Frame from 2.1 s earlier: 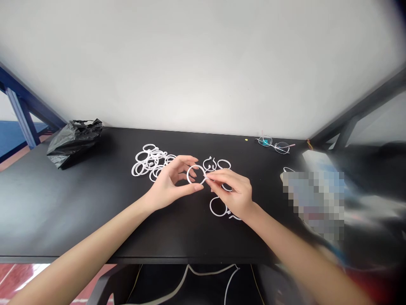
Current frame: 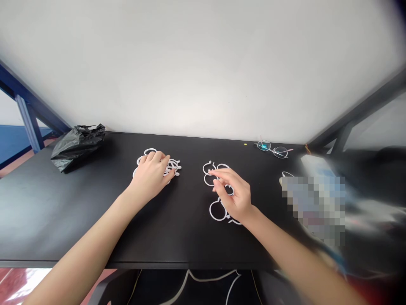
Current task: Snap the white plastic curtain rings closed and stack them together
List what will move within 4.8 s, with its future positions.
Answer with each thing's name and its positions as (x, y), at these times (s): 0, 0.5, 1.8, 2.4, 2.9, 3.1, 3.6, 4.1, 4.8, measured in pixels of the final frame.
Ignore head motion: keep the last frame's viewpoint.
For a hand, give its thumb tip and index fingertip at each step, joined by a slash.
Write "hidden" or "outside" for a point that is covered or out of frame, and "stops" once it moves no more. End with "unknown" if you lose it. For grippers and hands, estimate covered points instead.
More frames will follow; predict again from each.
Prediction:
white plastic curtain ring: (210, 180) (210, 180) (199, 181) (194, 180) (194, 178) (193, 179) (193, 180) (193, 180) (185, 171)
left hand: (173, 168)/(171, 161) (171, 167)/(172, 163) (202, 184)/(210, 180) (202, 190)/(203, 173) (201, 187)/(200, 171) (201, 187)/(199, 171) (201, 187)/(198, 174) (202, 187)/(200, 171) (188, 176)/(192, 163)
right hand: (218, 182)/(210, 176) (219, 177)/(211, 174) (204, 194)/(209, 195) (207, 184)/(205, 181) stops

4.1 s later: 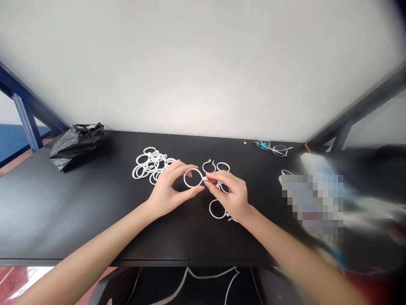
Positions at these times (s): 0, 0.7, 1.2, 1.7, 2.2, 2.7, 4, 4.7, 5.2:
white plastic curtain ring: (193, 178) (185, 169) hidden hidden hidden hidden hidden hidden hidden
white plastic curtain ring: (209, 168) (209, 168) (209, 168) (209, 168) (209, 168) (203, 172) (201, 179) (201, 178) (195, 180)
left hand: (201, 186)/(200, 170) (187, 174)/(191, 161) (167, 172)/(163, 161) (173, 170)/(170, 159) (202, 200)/(203, 196) (196, 190)/(200, 185) (197, 183)/(197, 189) (201, 188)/(199, 175) (200, 187)/(197, 176)
right hand: (208, 182)/(204, 180) (209, 181)/(204, 182) (209, 181)/(204, 184) (216, 172)/(211, 175) (211, 177)/(209, 179) (203, 186)/(199, 185) (210, 174)/(203, 171) (209, 175)/(209, 171) (208, 176)/(205, 174)

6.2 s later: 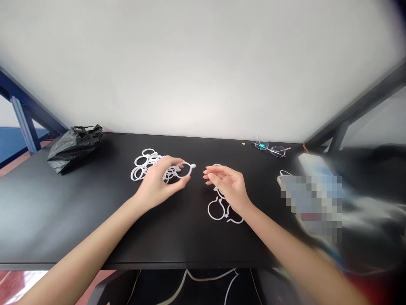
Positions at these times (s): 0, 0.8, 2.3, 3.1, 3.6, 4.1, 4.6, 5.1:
white plastic curtain ring: (218, 169) hidden (195, 178) (190, 183) (191, 186) (189, 183) hidden hidden
left hand: (188, 176)/(185, 166) (163, 166)/(159, 160) (196, 185)/(198, 174) (196, 189)/(197, 179) (198, 189)/(198, 188) (197, 188)/(193, 181) (170, 171)/(168, 162) (171, 171)/(171, 162)
right hand: (208, 175)/(206, 170) (213, 169)/(211, 170) (204, 186)/(196, 189) (203, 184)/(202, 191) (206, 185)/(209, 194) (208, 183)/(208, 192) (211, 175)/(215, 184) (214, 179)/(214, 179)

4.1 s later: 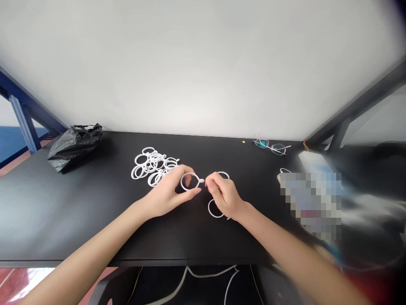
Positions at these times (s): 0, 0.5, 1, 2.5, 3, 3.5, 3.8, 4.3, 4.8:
left hand: (197, 187)/(194, 179) (170, 170)/(169, 161) (171, 169)/(172, 161) (192, 181)/(197, 175) (196, 184)/(199, 180) (196, 184)/(200, 186) (193, 184)/(193, 181) (172, 167)/(169, 160) (171, 168)/(173, 162)
right hand: (208, 181)/(208, 190) (211, 173)/(215, 182) (215, 177)/(215, 177) (204, 180)/(203, 184) (206, 183)/(209, 192) (206, 183)/(207, 192) (205, 181)/(205, 188) (207, 180)/(207, 182) (216, 170)/(216, 174)

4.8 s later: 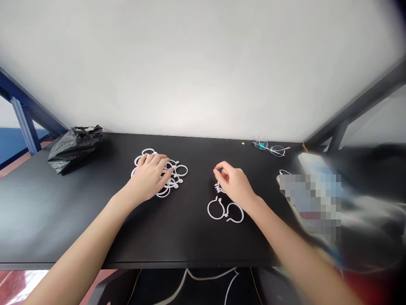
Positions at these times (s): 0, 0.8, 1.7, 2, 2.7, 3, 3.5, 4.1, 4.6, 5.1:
white plastic curtain ring: hidden (212, 180) (212, 180) (202, 186) (194, 195) (191, 196) (190, 191) (189, 193) (186, 187) hidden
left hand: (171, 169)/(172, 163) (187, 180)/(191, 175) (192, 187)/(197, 176) (198, 192)/(202, 186) (198, 186)/(198, 190) (199, 187)/(197, 194) (201, 195)/(196, 191) (199, 192)/(194, 197) (200, 193)/(192, 184) (179, 172)/(174, 165)
right hand: (215, 171)/(215, 175) (207, 187)/(205, 185) (207, 179)/(207, 181) (203, 191)/(207, 188) (200, 192)/(201, 186) (197, 196)/(202, 192) (199, 190)/(206, 195) (202, 192)/(208, 201) (206, 185)/(210, 192) (207, 179)/(212, 179)

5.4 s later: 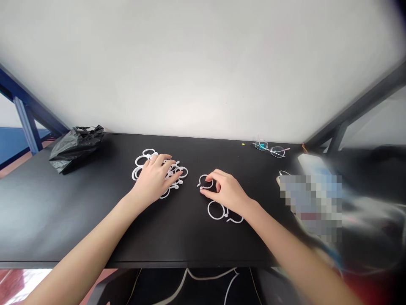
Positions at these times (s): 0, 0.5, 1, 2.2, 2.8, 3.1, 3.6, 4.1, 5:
white plastic curtain ring: (206, 181) (201, 176) (197, 185) (190, 179) (191, 181) (190, 182) hidden hidden hidden
white plastic curtain ring: (216, 210) (216, 210) (216, 210) (216, 210) (216, 210) (216, 210) (216, 210) (216, 210) (203, 191)
left hand: (180, 171)/(176, 165) (198, 190)/(196, 165) (199, 190)/(203, 177) (196, 184)/(196, 176) (196, 186)/(197, 180) (196, 187)/(196, 179) (175, 169)/(173, 160) (169, 173)/(166, 166) (208, 201)/(209, 180)
right hand: (202, 191)/(208, 186) (201, 184)/(203, 185) (199, 190)/(204, 181) (205, 184)/(204, 189) (205, 186)/(205, 192) (204, 185)/(205, 192) (210, 178)/(210, 182) (209, 203)/(208, 197) (201, 186)/(203, 187)

